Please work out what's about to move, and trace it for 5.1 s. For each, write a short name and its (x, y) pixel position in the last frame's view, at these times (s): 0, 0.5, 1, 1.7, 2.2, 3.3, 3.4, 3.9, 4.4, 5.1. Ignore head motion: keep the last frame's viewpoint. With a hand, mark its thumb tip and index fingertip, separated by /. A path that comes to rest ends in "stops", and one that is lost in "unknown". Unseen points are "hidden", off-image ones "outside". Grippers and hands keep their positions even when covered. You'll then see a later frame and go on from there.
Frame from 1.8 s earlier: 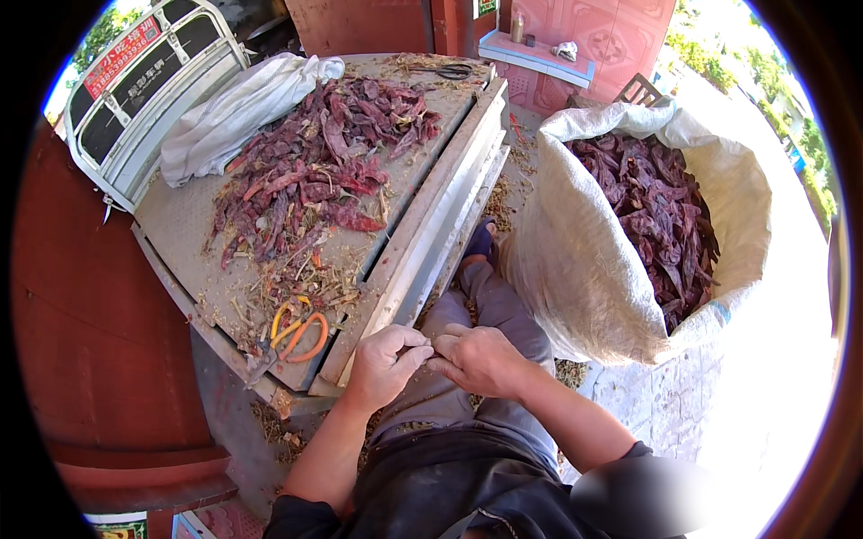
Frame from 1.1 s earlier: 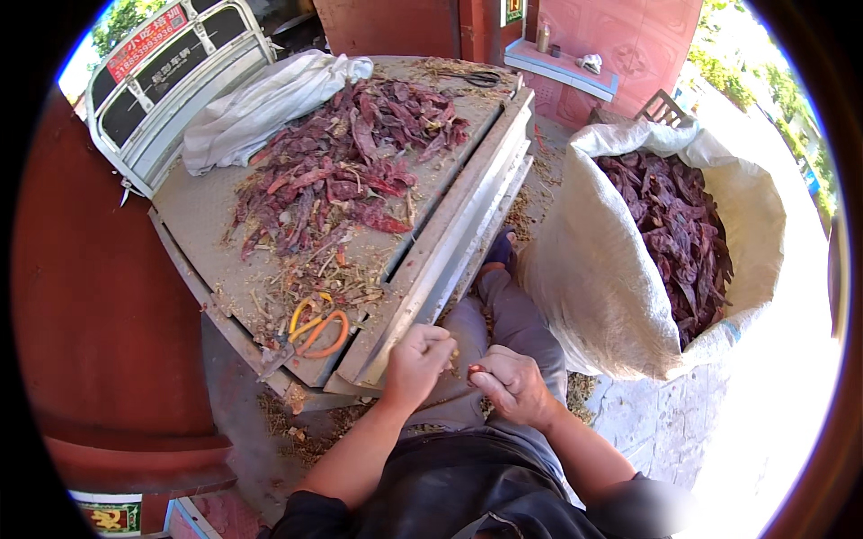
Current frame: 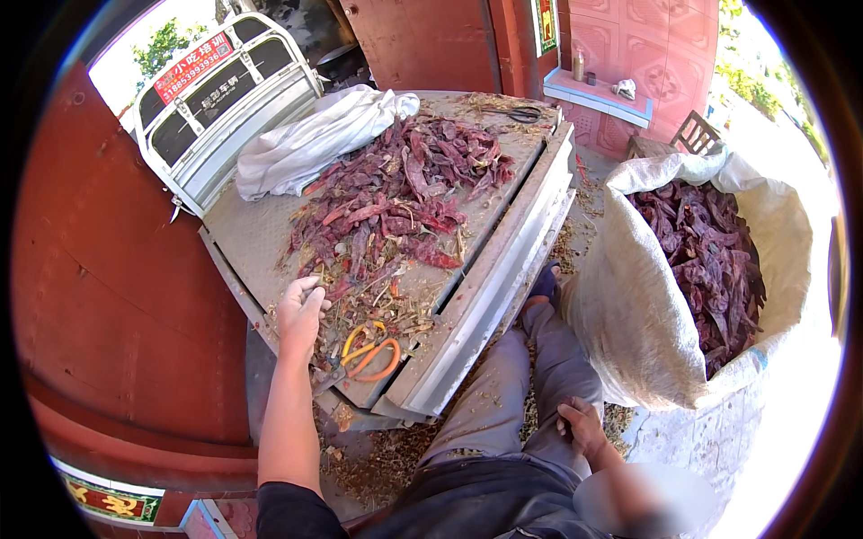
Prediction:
dried red chili pepper: (324, 291) (488, 365) (534, 359) (492, 388) hidden hidden hidden hidden hidden hidden
left hand: (318, 292)/(318, 281) (434, 363)/(434, 348) (476, 378)/(475, 373) (479, 375)/(479, 376) (415, 333)/(412, 324) (327, 259)/(328, 250) (326, 264)/(326, 254) (248, 243)/(247, 226) unknown
right hand: (559, 407)/(557, 410) (476, 380)/(478, 361) (508, 375)/(505, 363) (492, 397)/(494, 395) (554, 403)/(549, 406) (565, 408)/(559, 412) (564, 408)/(558, 412) (553, 401)/(544, 408) (552, 404)/(543, 409) (547, 399)/(539, 403)

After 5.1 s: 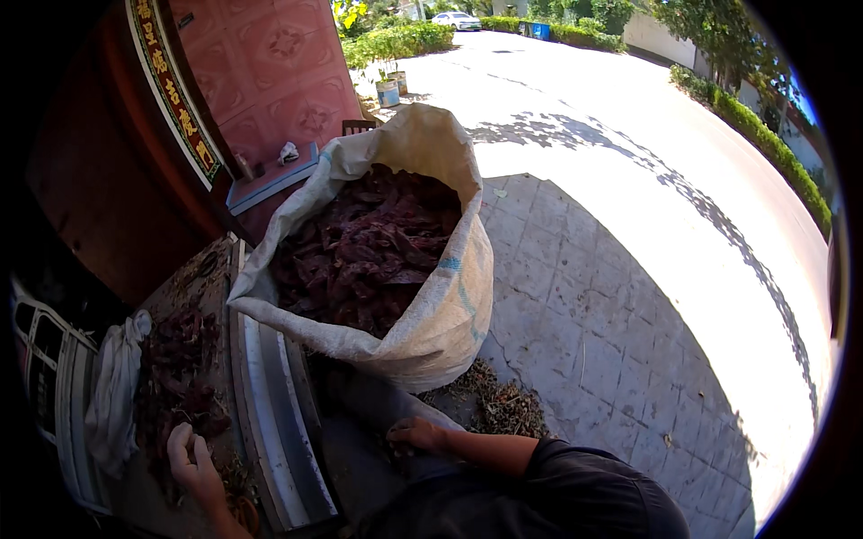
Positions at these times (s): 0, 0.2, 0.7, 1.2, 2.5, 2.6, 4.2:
bunch of dried red chili peppers: hidden hidden hidden (174, 434) (313, 468) (323, 472) (340, 494)
left hand: (192, 442)/(184, 429) (193, 464)/(186, 453) (197, 491)/(186, 484) (184, 444)/(170, 424) (331, 481)/(329, 473) (315, 478)/(305, 459) (294, 459)/(308, 466)
right hand: (387, 437)/(388, 444) (387, 435)/(388, 442) (401, 416)/(400, 424) (406, 421)/(404, 427) (294, 471)/(301, 470) (305, 472)/(313, 465) (320, 491)/(322, 486)

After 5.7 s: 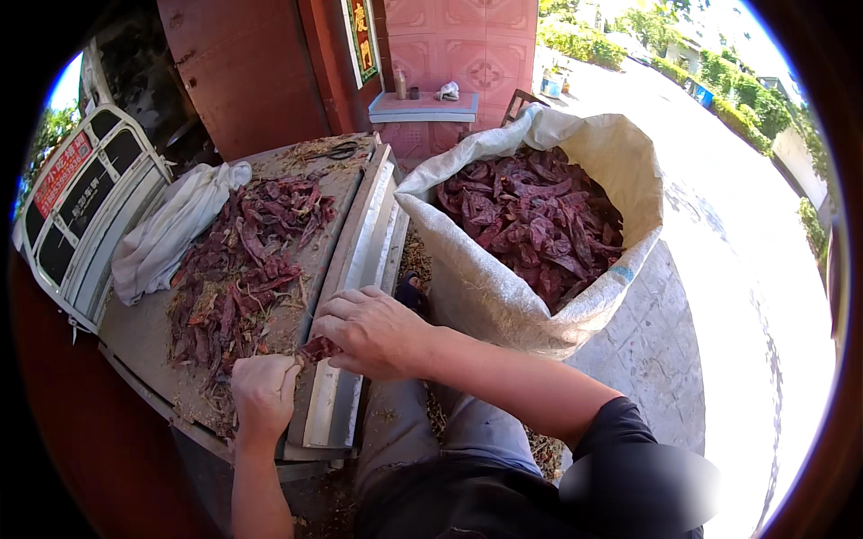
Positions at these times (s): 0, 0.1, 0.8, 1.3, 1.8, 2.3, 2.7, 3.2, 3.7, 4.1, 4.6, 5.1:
bunch of dried red chili peppers: (321, 349) (333, 362) (403, 437) (445, 393) (504, 324) hidden hidden hidden hidden hidden hidden hidden
left hand: (290, 370)/(288, 369) (310, 378)/(309, 376) (353, 425)/(347, 430) (360, 446)/(341, 454) (333, 438)/(327, 451) (309, 422)/(298, 432) (302, 409)/(293, 424) (315, 431)/(311, 442) (350, 429)/(345, 430) (277, 368)/(267, 373) (244, 361)/(239, 371) (291, 398)/(286, 400)
right hand: (334, 363)/(323, 331) (344, 380)/(331, 348) (364, 423)/(378, 438) (375, 443)/(394, 429) (464, 290)/(476, 304) (534, 122)/(542, 128) outside (237, 94)/(242, 84) (482, 477)/(469, 471) (333, 444)/(340, 427) (289, 361)/(307, 358) (272, 356)/(266, 364)

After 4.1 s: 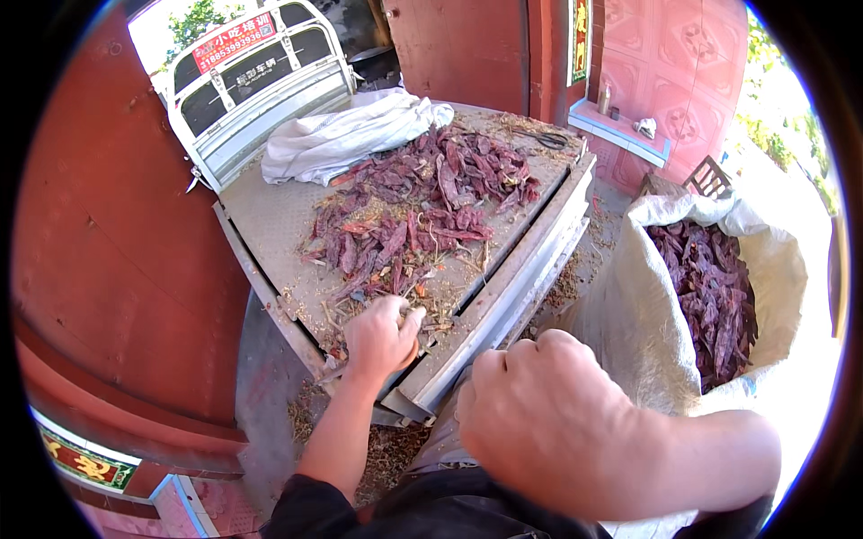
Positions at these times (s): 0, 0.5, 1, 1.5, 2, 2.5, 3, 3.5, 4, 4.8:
handful of dried red chili peppers: hidden hidden (435, 311) (485, 343) (437, 323) (423, 368) (492, 395) (499, 396) (457, 359) (456, 406)
dark dried chili pepper: hidden hidden hidden hidden hidden hidden hidden (363, 293) (404, 335) (418, 411)
left hand: (425, 314)/(411, 313) (386, 289)/(375, 295) (425, 348)/(417, 347) (347, 300)/(341, 291) (421, 370)/(410, 354) (401, 383)/(401, 368) (358, 304)/(357, 295) (371, 300)/(367, 286) (403, 345)/(390, 332) (405, 414)/(400, 407)
right hand: (497, 424)/(516, 411) (442, 314)/(457, 318) (430, 300)/(417, 305) (462, 340)/(457, 342) (416, 321)/(414, 319) (415, 394)/(405, 369) (472, 399)/(482, 403) (483, 402)/(487, 403) (431, 351)/(436, 354) (434, 421)/(425, 406)

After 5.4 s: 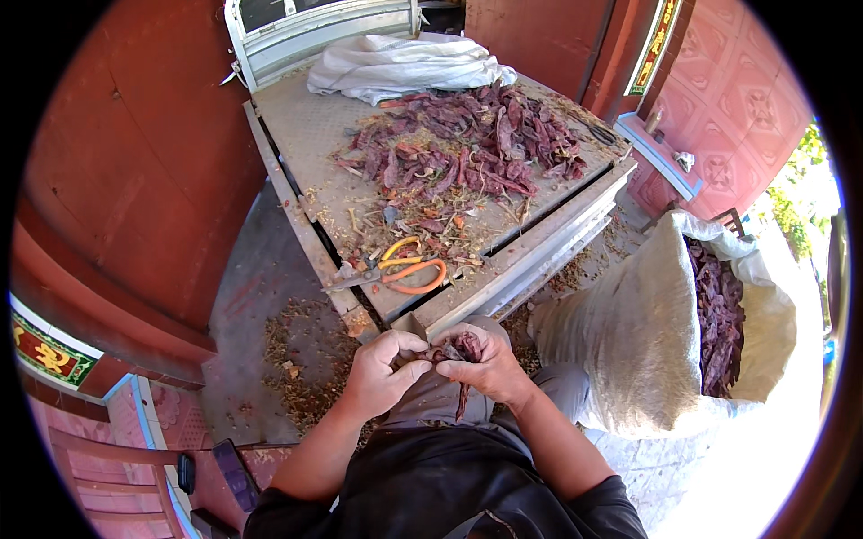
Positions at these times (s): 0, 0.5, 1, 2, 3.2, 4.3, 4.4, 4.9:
handful of dried red chili peppers: (462, 356) (469, 354) (463, 356) (439, 352) (552, 329) hidden hidden hidden
left hand: (420, 365)/(417, 350) (430, 366)/(427, 350) (431, 369)/(431, 358) (398, 339)/(394, 341) (405, 360)/(393, 362) (219, 440)/(205, 437) (230, 457)/(211, 455) (251, 472)/(212, 456)
right hand: (439, 366)/(433, 348) (447, 351)/(444, 348) (437, 370)/(442, 352) (421, 346)/(418, 344) (537, 321)/(532, 317) (514, 354)/(514, 353) (538, 349)/(536, 352) (548, 358)/(546, 363)

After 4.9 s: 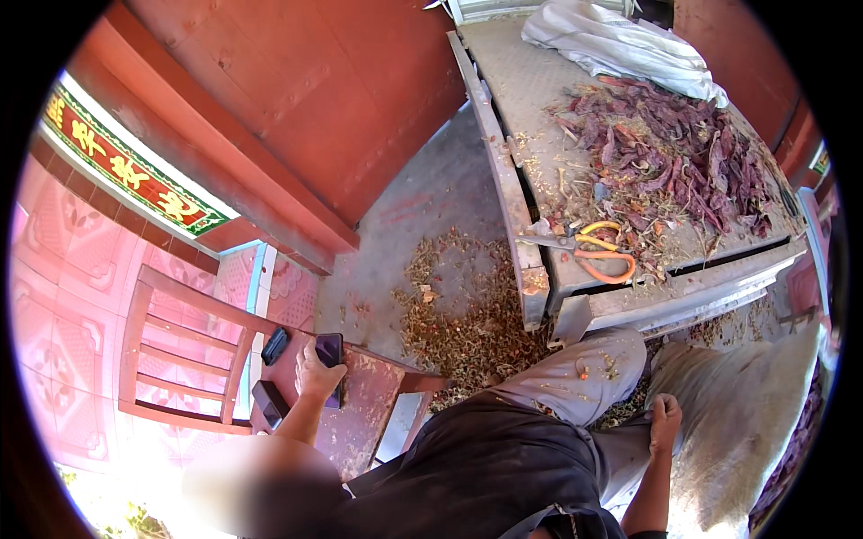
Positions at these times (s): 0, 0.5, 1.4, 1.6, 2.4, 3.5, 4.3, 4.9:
small dried chili piece: hidden hidden hidden hidden hidden (670, 252) (631, 264) (616, 351)
left hand: (341, 370)/(310, 341) (339, 370)/(307, 337) (486, 371)/(486, 356) (482, 376)/(481, 363) (496, 384)/(495, 375) (489, 337)/(488, 331) (547, 307)/(553, 289) (598, 345)/(601, 339)
right hand: (659, 397)/(654, 401) (657, 397)/(653, 402) (658, 399)/(655, 404) (666, 386)/(663, 392) (711, 251)/(707, 259) (661, 251)/(666, 242) (640, 271)/(633, 263) (606, 358)/(614, 350)

